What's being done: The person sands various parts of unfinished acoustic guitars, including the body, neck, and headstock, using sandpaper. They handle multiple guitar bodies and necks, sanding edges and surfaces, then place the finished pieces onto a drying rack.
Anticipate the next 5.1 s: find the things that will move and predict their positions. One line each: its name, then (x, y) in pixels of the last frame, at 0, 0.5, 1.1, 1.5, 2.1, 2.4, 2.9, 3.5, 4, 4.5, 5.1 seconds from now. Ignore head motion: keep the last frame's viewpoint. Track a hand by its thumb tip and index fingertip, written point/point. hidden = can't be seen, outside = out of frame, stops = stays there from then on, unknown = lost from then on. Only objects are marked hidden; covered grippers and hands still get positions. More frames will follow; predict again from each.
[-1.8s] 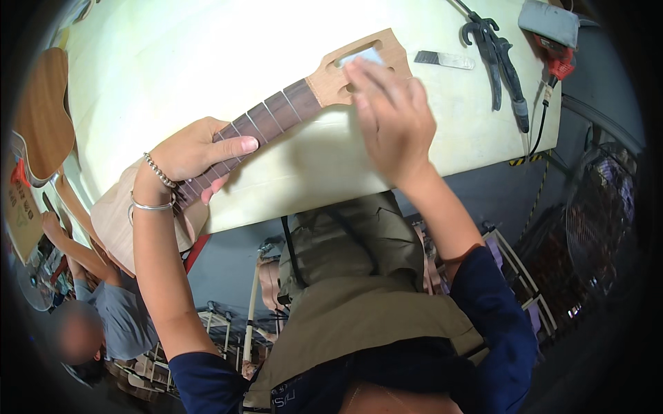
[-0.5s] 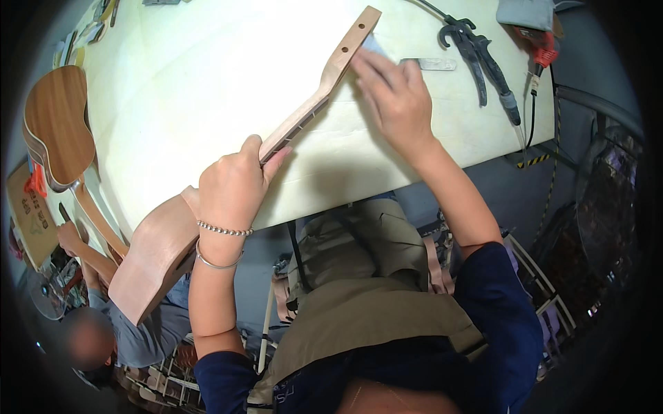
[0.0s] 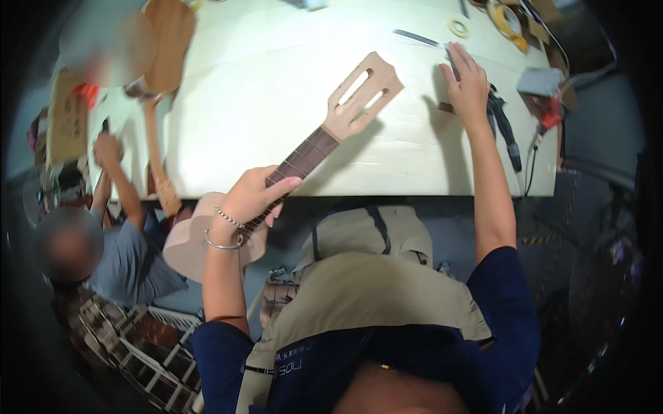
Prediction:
unfinished guitar with slotted headstock: (254, 207) (248, 345) (228, 302) (323, 383) (418, 313) (401, 329) (394, 323) (401, 319) (401, 319) hidden hidden
pale blue-gray sandpaper pad: (454, 54) (419, 95) hidden hidden hidden hidden hidden hidden hidden hidden hidden
wheeled pipe rack of unfinished guitars: (280, 300) (280, 300) (280, 300) (280, 300) (280, 300) (280, 300) (280, 300) outside outside outside outside
left hand: (300, 179)/(288, 194) (284, 288)/(285, 291) (219, 278)/(211, 295) (309, 327)/(310, 331) (414, 274)/(418, 280) (407, 299)/(408, 305) (391, 307)/(389, 314) (511, 371)/(499, 373) (513, 386)/(499, 385) (482, 399)/(462, 386) outside
right hand: (444, 66)/(452, 47) (326, 76)/(257, 76) (190, 87)/(188, 88) (177, 156)/(178, 163) (268, 226)/(267, 223) (301, 246)/(300, 233) (320, 245)/(318, 237) (284, 337)/(294, 338) (292, 340)/(304, 342) (325, 377)/(322, 376) (337, 408)/(323, 408)

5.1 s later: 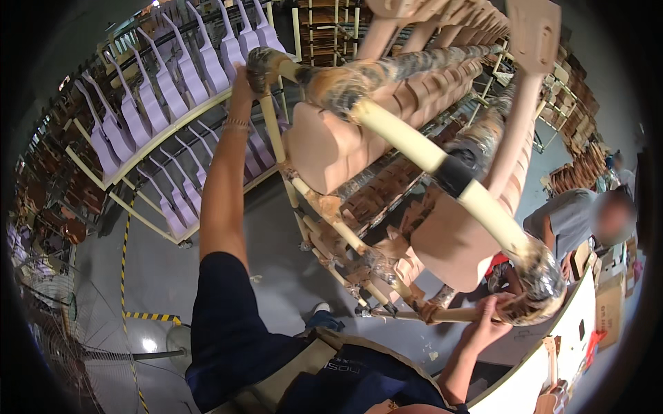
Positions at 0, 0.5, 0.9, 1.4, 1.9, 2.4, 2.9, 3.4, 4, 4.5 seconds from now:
unfinished guitar with ringed soundhole: hidden hidden hidden hidden (469, 233) (469, 233) (469, 233) (469, 233) (469, 233) (482, 147)
wheeled pipe rack of unfinished guitars: (409, 171) (374, 170) (405, 168) (356, 125) (398, 151) (396, 176) (423, 189) (418, 162) (416, 147) (375, 164)
left hand: (237, 64)/(253, 64) (245, 67)/(274, 80) (265, 118)/(306, 143) (361, 227)/(377, 220) (327, 148)/(338, 152) (317, 168)/(327, 167) (314, 190)/(329, 190) (337, 209)/(349, 207) (343, 211)/(351, 210) (336, 215)/(343, 210)
right hand: (491, 295)/(501, 292) (522, 283)/(513, 288) (567, 261)/(563, 256) (407, 276)/(418, 252) (455, 293)/(450, 304) (503, 297)/(502, 300) (533, 257)/(531, 260) (537, 199)/(536, 199) (520, 151)/(519, 161) (488, 114)/(497, 105)

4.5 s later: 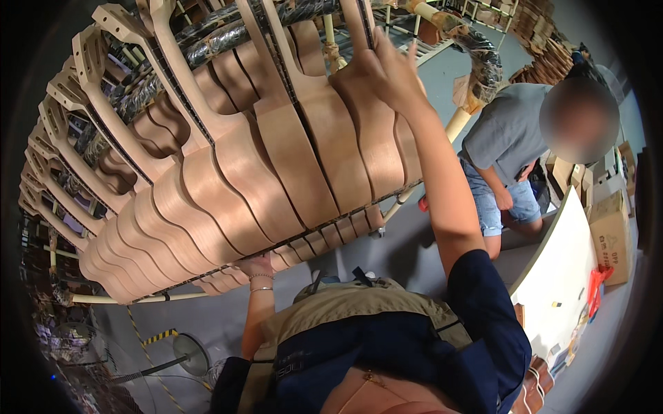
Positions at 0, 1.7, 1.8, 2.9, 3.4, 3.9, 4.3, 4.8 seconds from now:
unfinished guitar with ringed soundhole: (373, 119) (407, 373) (407, 372) (438, 359) (456, 359) (444, 363) (429, 352) (425, 351)
wheeled pipe rack of unfinished guitars: (254, 176) (522, 303) stops
left hand: (225, 260)/(240, 241) (473, 389)/(469, 392) (473, 388)/(469, 392) (518, 340)/(510, 355) (510, 334)/(506, 347) (502, 379)/(510, 369) (500, 390)/(509, 377) (486, 408)/(510, 385)
right hand: (366, 60)/(385, 34) outside outside outside outside outside outside outside

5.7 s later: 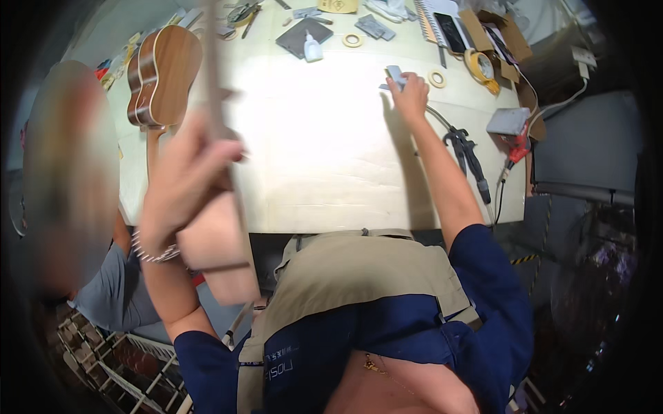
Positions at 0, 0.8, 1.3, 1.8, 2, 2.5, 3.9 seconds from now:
unfinished guitar with ringed soundhole: (220, 212) (305, 200) (307, 199) (307, 201) (307, 201) (308, 199) (257, 191)
pale blue-gray sandpaper pad: (395, 76) (324, 155) (316, 161) (334, 157) (317, 160) (339, 165) (366, 125)
small white glue bottle: (312, 48) hidden hidden hidden hidden hidden (294, 141)
left hand: (233, 138)/(233, 107) (334, 147)/(334, 162) (336, 147)/(336, 162) (336, 148)/(337, 161) (335, 147)/(337, 160) (336, 146)/(335, 161) (267, 135)/(275, 152)
right hand: (388, 82)/(403, 75) (324, 170)/(332, 156) (318, 174)/(326, 166) (338, 173)/(348, 164) (318, 176)/(329, 166) (343, 179)/(351, 170) (305, 144)/(307, 137)

